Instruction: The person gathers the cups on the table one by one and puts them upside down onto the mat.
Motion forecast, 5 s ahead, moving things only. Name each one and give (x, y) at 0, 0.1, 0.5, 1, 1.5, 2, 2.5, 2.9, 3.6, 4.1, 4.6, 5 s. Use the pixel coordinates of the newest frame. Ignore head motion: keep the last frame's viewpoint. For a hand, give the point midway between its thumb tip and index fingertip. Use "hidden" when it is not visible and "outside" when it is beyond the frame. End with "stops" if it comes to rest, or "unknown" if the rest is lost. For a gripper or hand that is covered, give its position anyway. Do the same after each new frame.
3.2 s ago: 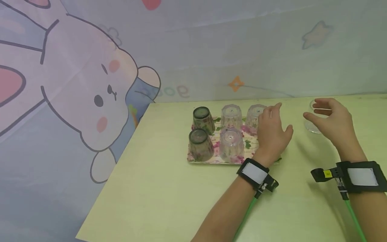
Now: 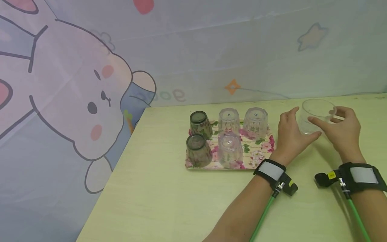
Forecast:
clear faceted cup: (316, 116) (314, 116) (310, 115) (308, 113) (307, 109) (306, 105) (308, 100) (309, 97) (305, 94) (295, 90) (290, 88) (290, 88)
left hand: (304, 119) (304, 119) (302, 118) (301, 114) (298, 111) (295, 108) (296, 104) (297, 102) (293, 99) (284, 95) (277, 93) (275, 94)
right hand: (317, 113) (316, 112) (312, 111) (312, 109) (312, 104) (311, 103) (312, 100) (314, 95) (312, 93) (311, 94) (305, 97) (302, 98)

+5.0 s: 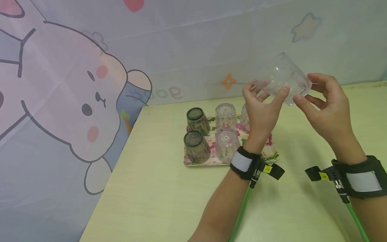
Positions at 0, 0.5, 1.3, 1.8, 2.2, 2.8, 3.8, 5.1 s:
clear faceted cup: (283, 80) (285, 81) (291, 79) (296, 79) (296, 79) (296, 79) (290, 88) (287, 90)
left hand: (270, 87) (270, 88) (274, 88) (277, 86) (272, 84) (277, 85) (295, 99) (286, 94)
right hand: (297, 89) (298, 89) (301, 89) (303, 88) (304, 89) (306, 88) (298, 92) (296, 93)

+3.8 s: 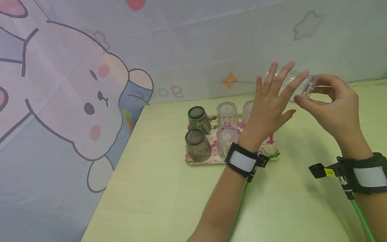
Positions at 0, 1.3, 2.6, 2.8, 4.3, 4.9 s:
left hand: (296, 97) (287, 93) (285, 92) (284, 92) (285, 95) (283, 96)

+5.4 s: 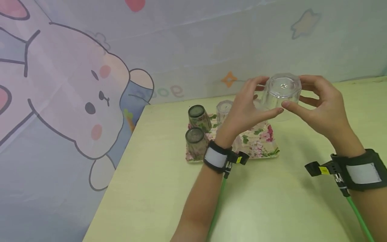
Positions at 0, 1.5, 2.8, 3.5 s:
clear faceted cup: (281, 93) (264, 123) (262, 133) hidden
left hand: (273, 96) (261, 124) (258, 130) unknown
right hand: (286, 95) (269, 122) (263, 129) unknown

